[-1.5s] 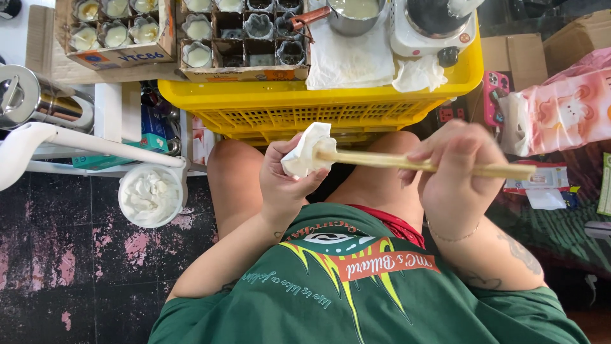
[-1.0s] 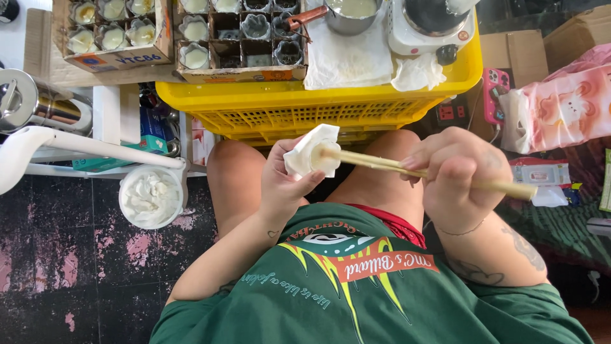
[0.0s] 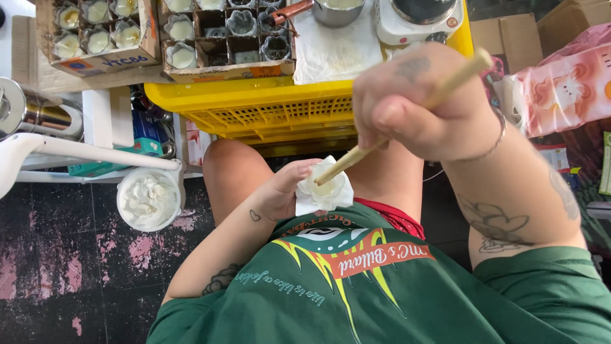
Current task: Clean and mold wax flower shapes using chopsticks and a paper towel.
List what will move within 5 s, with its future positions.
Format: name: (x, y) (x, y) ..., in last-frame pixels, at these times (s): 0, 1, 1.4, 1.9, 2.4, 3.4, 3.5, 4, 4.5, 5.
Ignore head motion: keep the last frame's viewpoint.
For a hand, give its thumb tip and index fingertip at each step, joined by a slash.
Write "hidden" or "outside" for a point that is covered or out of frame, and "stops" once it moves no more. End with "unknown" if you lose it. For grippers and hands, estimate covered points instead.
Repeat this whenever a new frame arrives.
wooden chopsticks: (401, 121) (390, 112) (410, 127) (418, 133) (412, 144) outside outside outside outside outside
white paper towel: (324, 190) (323, 177) (309, 151) (299, 145) (297, 145) outside outside outside outside outside
flower-shaped glass cup with wax: (325, 183) (323, 172) (313, 150) (305, 145) (305, 145) outside outside outside outside outside
left hand: (308, 169)/(335, 171) (312, 174)/(316, 160) (312, 164)/(300, 142) (309, 160)/(288, 139) (310, 162)/(288, 140) outside outside outside outside outside
right hand: (387, 106)/(403, 125) (356, 84)/(367, 119) (423, 83)/(403, 122) (457, 101)/(424, 133) (443, 122)/(412, 146) outside outside outside outside/(382, 5) outside

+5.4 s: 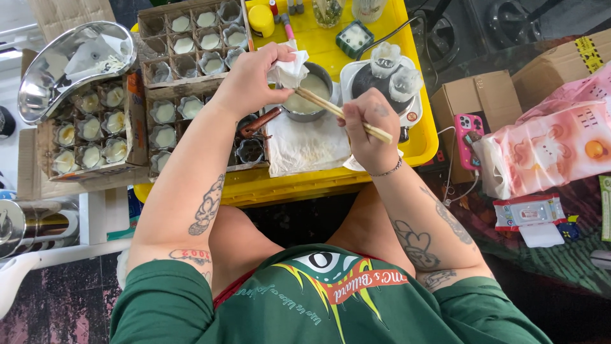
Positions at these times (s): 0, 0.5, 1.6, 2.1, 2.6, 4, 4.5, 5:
wooden chopsticks: (342, 114) (341, 115) (364, 100) (360, 103) (357, 98) (337, 121) (338, 126) (340, 130)
white paper towel: (290, 68) (291, 71) (294, 69) (286, 58) (285, 56) (287, 60) (296, 68) (297, 70)
right hand: (347, 103)/(350, 115) (346, 104)/(349, 115) (380, 93)/(373, 100) (399, 95)/(386, 104) (394, 98)/(383, 104) (345, 135)/(350, 137) (343, 133)/(349, 138) (340, 133)/(345, 139)

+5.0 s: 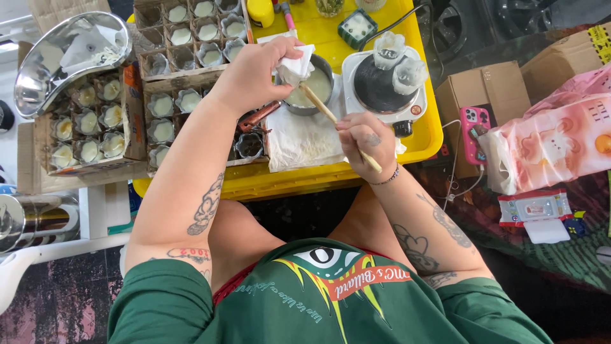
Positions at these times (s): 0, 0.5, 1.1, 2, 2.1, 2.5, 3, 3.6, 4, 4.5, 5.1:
wooden chopsticks: (340, 126) (339, 121) (337, 115) (337, 108) (340, 107) (323, 123) stops
white paper towel: (297, 62) (296, 63) (291, 65) (267, 96) (266, 116) (267, 154) (297, 199) (266, 207) (259, 196) (256, 194) (254, 193)
flower-shaped glass cup with wax: (292, 72) (291, 73) (287, 74) (268, 91) (265, 109) (267, 148) (295, 203) (377, 100) (381, 80) stops
left hand: (291, 87)/(297, 55) (290, 87)/(296, 56) (287, 89)/(289, 57) (236, 94)/(257, 79) (232, 110)/(256, 96) (238, 155)/(259, 138) (296, 209)/(293, 185) (261, 193)/(259, 199) (247, 187)/(256, 187) (243, 186)/(254, 182) (247, 194)/(249, 178)
right hand: (340, 129)/(345, 134) (343, 118)/(350, 128) (338, 108)/(341, 118) (335, 96)/(334, 101) (337, 96)/(340, 95) (367, 136)/(415, 123) (300, 233)/(294, 197) (358, 119)/(379, 67) (377, 97)/(372, 69) (381, 100)/(374, 75) (345, 132)/(351, 108)

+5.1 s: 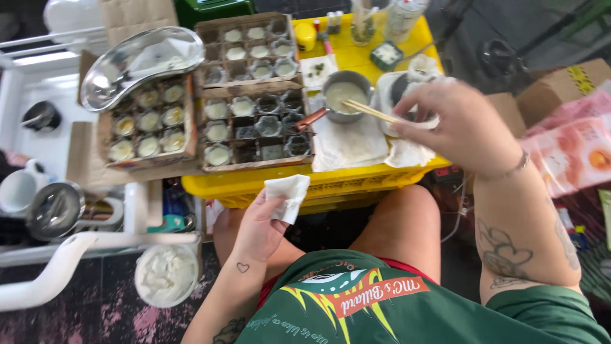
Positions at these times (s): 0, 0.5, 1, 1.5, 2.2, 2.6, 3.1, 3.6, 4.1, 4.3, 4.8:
white paper towel: (287, 197) (271, 208) (264, 209) (265, 208) (268, 195) (298, 188) (318, 198) (309, 201) (314, 199) stops
flower-shaped glass cup with wax: (242, 107) (242, 107) (242, 107) (246, 106) (233, 84) (298, 187) (330, 202) (316, 200) (323, 200) (330, 200) (322, 200)
left hand: (281, 197)/(283, 184) (265, 212)/(266, 198) (259, 212)/(260, 197) (259, 211)/(261, 198) (260, 203)/(262, 186) (298, 202)/(296, 173) (314, 198)/(320, 185) (297, 200)/(304, 188) (307, 203)/(310, 188) (314, 202)/(317, 187) (303, 201)/(309, 190)
right hand: (395, 131)/(398, 113) (268, 114)/(254, 104) (274, 116)/(255, 100) (278, 119)/(257, 104) (273, 100)/(255, 68) (317, 198)/(306, 166) (331, 214)/(322, 181) (369, 144)/(375, 129) (352, 167)/(350, 168) (337, 182)/(338, 186) (377, 142)/(375, 129)

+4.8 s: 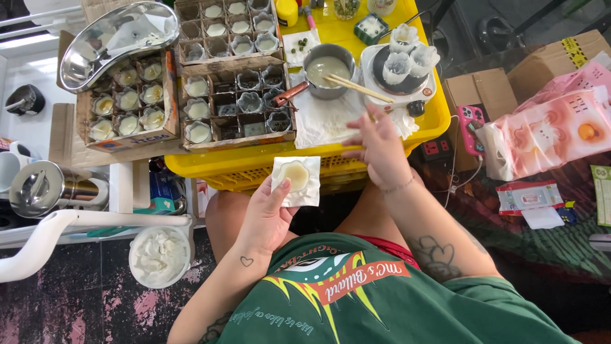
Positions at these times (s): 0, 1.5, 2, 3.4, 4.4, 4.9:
wooden chopsticks: (359, 89) (388, 47) (413, 126) (411, 253) (393, 251) (390, 248)
white paper towel: (296, 182) (330, 117) (327, 143) (325, 215) stops
flower-shaped glass cup with wax: (295, 176) (331, 113) (333, 137) (328, 212) stops
left hand: (284, 181)/(292, 171) (325, 105)/(325, 106) (324, 139)/(326, 129) (320, 223)/(327, 200) (324, 224)/(325, 198) (327, 224)/(324, 198)
right hand: (360, 122)/(359, 108) (399, 21)/(390, 46) (445, 108)/(421, 125) (402, 261)/(413, 258) (379, 246)/(391, 249) (381, 233)/(389, 241)

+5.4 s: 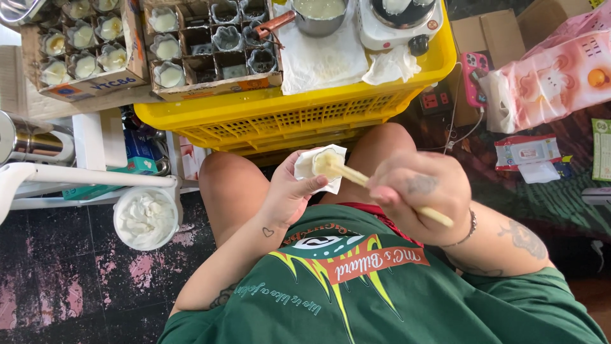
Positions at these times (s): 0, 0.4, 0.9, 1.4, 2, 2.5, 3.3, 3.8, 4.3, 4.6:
wooden chopsticks: (387, 189) (396, 181) (397, 172) (406, 175) (396, 188) (392, 193) (396, 192) (395, 197) (406, 199) (400, 197)
white paper towel: (320, 168) (320, 168) (321, 165) (322, 171) (321, 175) (322, 178) (326, 181) (328, 183) stops
flower-shaped glass cup with wax: (327, 164) (328, 164) (329, 162) (328, 167) (327, 173) (330, 175) (334, 177) (335, 179) stops
left hand: (322, 177)/(320, 153) (322, 178)/(319, 153) (323, 176)/(320, 151) (320, 179)/(322, 154) (320, 189)/(322, 159) (323, 190)/(324, 163) (326, 191)/(328, 167) (327, 191)/(330, 170) stops
right hand: (378, 175)/(382, 185) (388, 169)/(397, 185) (388, 158)/(390, 178) (408, 159)/(405, 175) (375, 186)/(387, 190) (369, 209)/(380, 203) (376, 223)/(389, 207) (383, 228)/(392, 207) (398, 227)/(412, 208) (387, 230)/(397, 207)

